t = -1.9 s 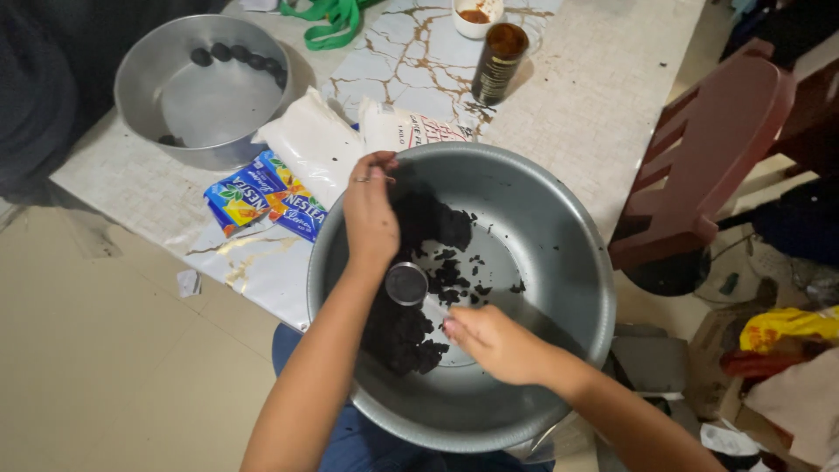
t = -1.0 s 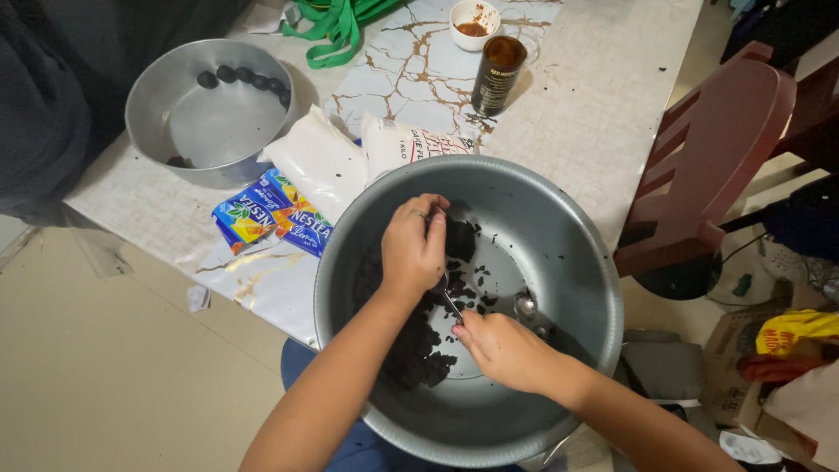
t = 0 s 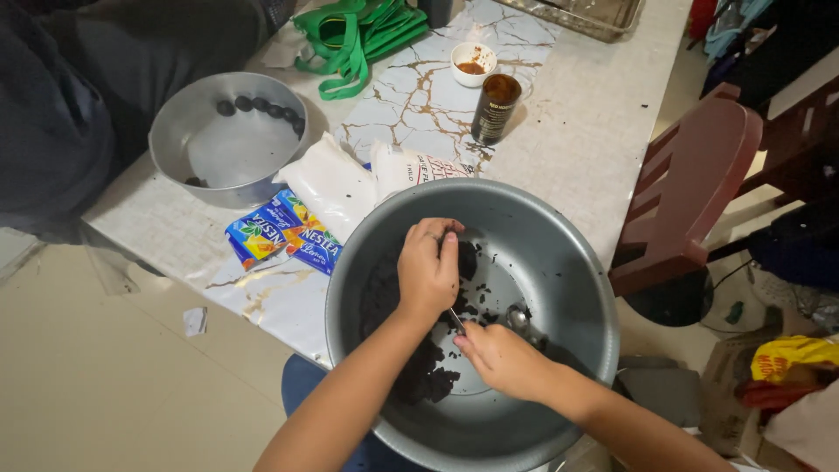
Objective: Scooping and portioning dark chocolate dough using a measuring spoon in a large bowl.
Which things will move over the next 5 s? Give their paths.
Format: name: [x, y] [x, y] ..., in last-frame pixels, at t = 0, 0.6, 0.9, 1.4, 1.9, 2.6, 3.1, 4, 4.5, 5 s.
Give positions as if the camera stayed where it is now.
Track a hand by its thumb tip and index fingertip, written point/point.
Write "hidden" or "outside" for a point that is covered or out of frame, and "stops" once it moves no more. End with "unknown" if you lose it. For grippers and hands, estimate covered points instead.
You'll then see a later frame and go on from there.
metal measuring spoon set: [456, 320] [453, 322] [467, 302] [506, 271] [487, 284] [485, 282] [485, 284] [486, 292] [491, 297] [446, 352]
dark chocolate dough portion: [445, 268] [445, 272] [445, 274] [490, 234] [467, 250] [414, 215] [412, 236] [279, 164] [259, 153] [259, 153]
left hand: [450, 236]/[458, 230] [430, 222]/[440, 216] [399, 196]/[408, 198] [459, 258]/[437, 271] [485, 262]/[496, 263] [431, 213]/[411, 191] [429, 237]/[428, 235] [207, 130]/[225, 137] [310, 178]/[311, 170] [426, 250]/[428, 236]
right hand: [457, 343]/[472, 347] [457, 349]/[475, 352] [480, 331]/[484, 343] [514, 289]/[506, 311] [496, 304]/[491, 328] [494, 300]/[491, 322] [493, 298]/[491, 321] [495, 304]/[496, 330] [488, 310]/[498, 316] [453, 356]/[469, 369]

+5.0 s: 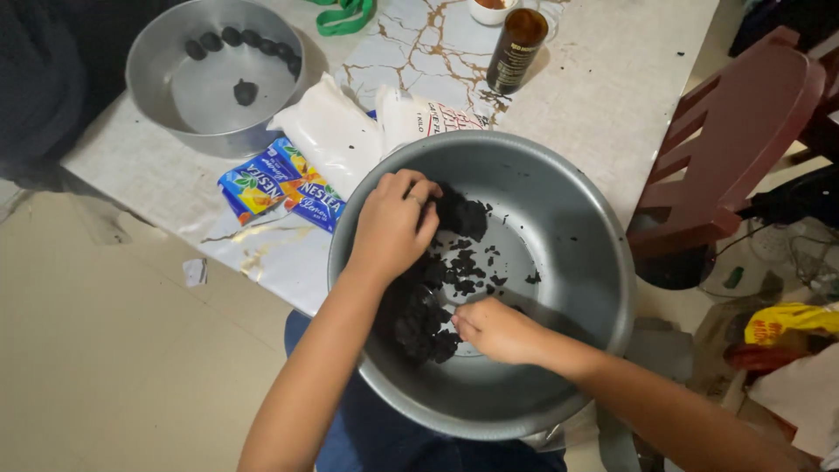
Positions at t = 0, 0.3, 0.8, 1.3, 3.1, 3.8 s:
metal measuring spoon set: [444, 317] [433, 323] [456, 271] [463, 279] [466, 281] [460, 264]
left hand: [430, 212]/[433, 196] [432, 209]/[433, 196] [391, 174]/[412, 184] [483, 212]/[469, 224] [471, 201]/[448, 216] [475, 196]/[457, 214]
right hand: [453, 321]/[468, 335] [443, 329]/[461, 347] [477, 271]/[488, 300] [464, 289]/[478, 308] unknown

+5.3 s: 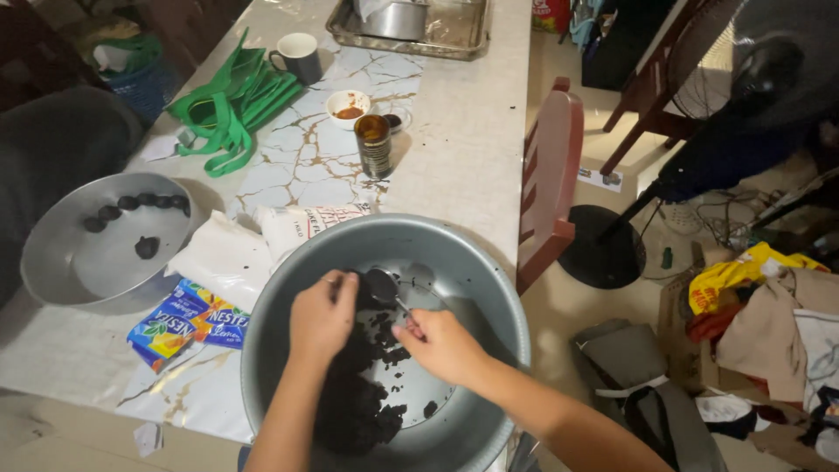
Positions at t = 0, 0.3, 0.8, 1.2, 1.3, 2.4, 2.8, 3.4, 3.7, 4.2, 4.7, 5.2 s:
metal measuring spoon set: [402, 309] [408, 316] [392, 316] [396, 313] [397, 314] [378, 334] [383, 338] hidden hidden hidden [401, 340] [398, 344]
left hand: [350, 276]/[349, 281] [354, 302]/[361, 276] [347, 310]/[344, 268] [338, 313]/[334, 305] [337, 313]/[336, 301] [316, 269]/[341, 265] [362, 284]/[377, 283] [391, 298]/[380, 253] [391, 292]/[372, 248] [423, 298]/[405, 250] [408, 296]/[389, 251] [389, 271]/[382, 252]
right hand: [395, 331]/[418, 341] [400, 324]/[416, 340] [388, 330]/[406, 347] [394, 331]/[408, 345] [394, 332]/[408, 346] [390, 344]/[394, 358] [389, 354]/[392, 359] [391, 353]/[399, 359] [394, 352]/[402, 361] [403, 355]/[409, 361] [409, 352]/[415, 362] [400, 351]/[412, 356]

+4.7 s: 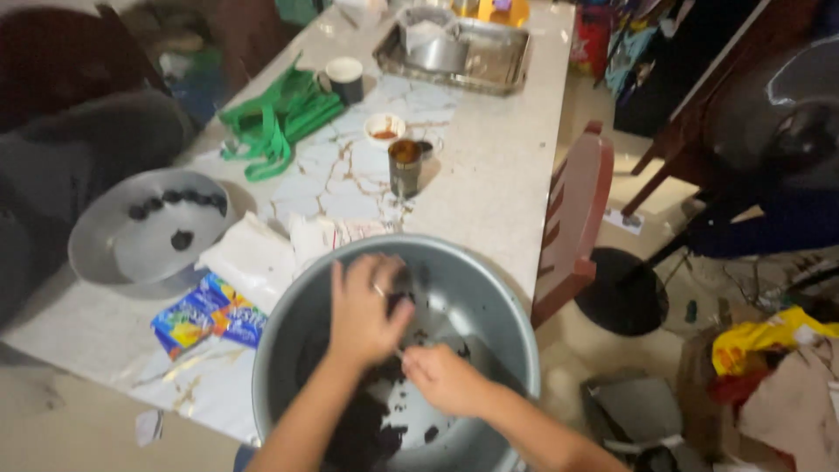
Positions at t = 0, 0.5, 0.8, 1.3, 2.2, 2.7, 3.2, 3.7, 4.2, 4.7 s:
metal measuring spoon set: [400, 354] [396, 358] [394, 360] [415, 326] [411, 340] [414, 331] [400, 353] [412, 342] [430, 300] [426, 297]
dark chocolate dough portion: hidden hidden hidden [399, 301] [387, 316] [396, 309] [392, 312] [388, 315] [416, 278] hidden
left hand: [411, 311]/[398, 265] [396, 284]/[391, 265] [382, 277]/[389, 267] [363, 267]/[372, 256] [336, 247]/[350, 260] [367, 263]/[375, 260] [360, 279]/[383, 270] [321, 256]/[352, 253] [374, 269]/[423, 276] [425, 292]/[391, 250]
right hand: [407, 367]/[412, 378] [398, 366]/[409, 372] [397, 376]/[414, 385] [417, 345]/[425, 362] [420, 350]/[427, 373] [423, 346]/[426, 365] [402, 366]/[417, 376] [425, 364]/[426, 378] [435, 318]/[441, 328] [429, 340]/[432, 359]

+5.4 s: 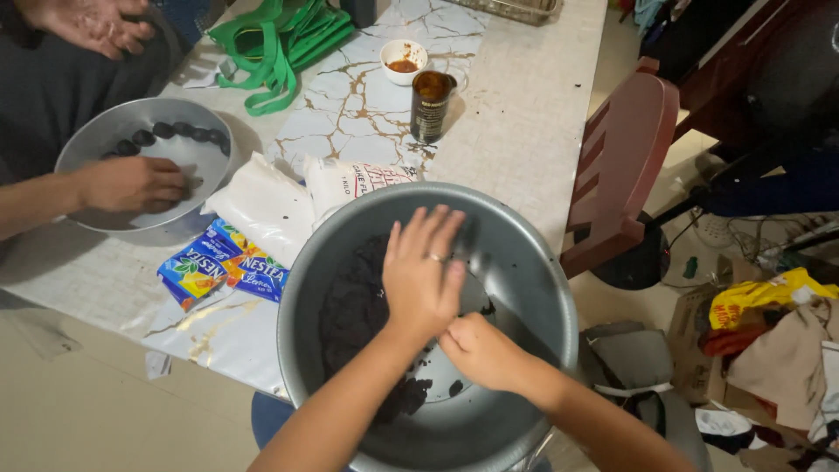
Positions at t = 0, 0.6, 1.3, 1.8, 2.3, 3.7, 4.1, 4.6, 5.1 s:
metal measuring spoon set: [453, 270] [449, 285] [443, 296] [439, 306] [433, 321] [438, 296] [429, 313] [439, 301] [450, 311]
dark chocolate dough portion: hidden [432, 255] [422, 268] hidden hidden [417, 266] [415, 271] stops
left hand: [449, 251]/[444, 208] [318, 187]/[390, 152] [398, 209]/[418, 174] [455, 257]/[442, 202] [429, 240]/[428, 200] [375, 233]/[370, 188] [413, 235]/[398, 185] [364, 195]/[426, 187] [442, 233]/[456, 220]
right hand: [441, 338]/[453, 345] [457, 305]/[456, 320] [453, 308]/[463, 333] [444, 329]/[452, 339] [437, 342]/[453, 350] [444, 319]/[451, 328] [434, 333]/[449, 340] [455, 316]/[467, 332] [450, 325]/[458, 335]

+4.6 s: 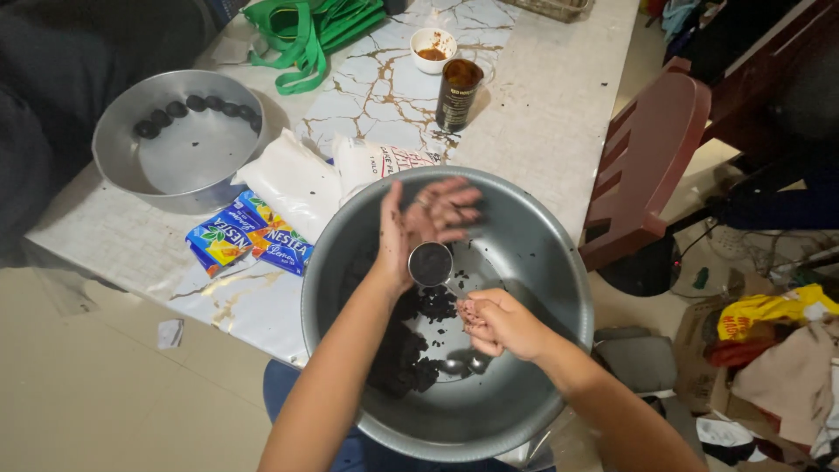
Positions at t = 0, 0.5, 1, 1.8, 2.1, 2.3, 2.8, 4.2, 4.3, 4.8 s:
metal measuring spoon set: [454, 290] [464, 301] [460, 290] [455, 298] [450, 297] [457, 282] [492, 262] stops
dark chocolate dough portion: [430, 264] [436, 263] [442, 263] [438, 259] [437, 257] [436, 256] [478, 227] [329, 188] [259, 166] [191, 184]
left hand: [390, 179]/[450, 177] [464, 221]/[478, 211] [425, 198]/[425, 164] [456, 217]/[454, 188] [422, 200]/[420, 175] [386, 178]/[393, 162] [495, 249]/[512, 243] [310, 153]/[327, 162] [230, 124]/[242, 131] [229, 181]/[222, 172]
right hand: [469, 306]/[480, 322] [463, 314]/[470, 326] [471, 310]/[477, 327] [455, 313]/[467, 326] [456, 317]/[467, 330] [469, 303]/[474, 321] [500, 279]/[504, 299] [500, 283]/[505, 298] [498, 284]/[503, 299] [495, 276]/[492, 295]

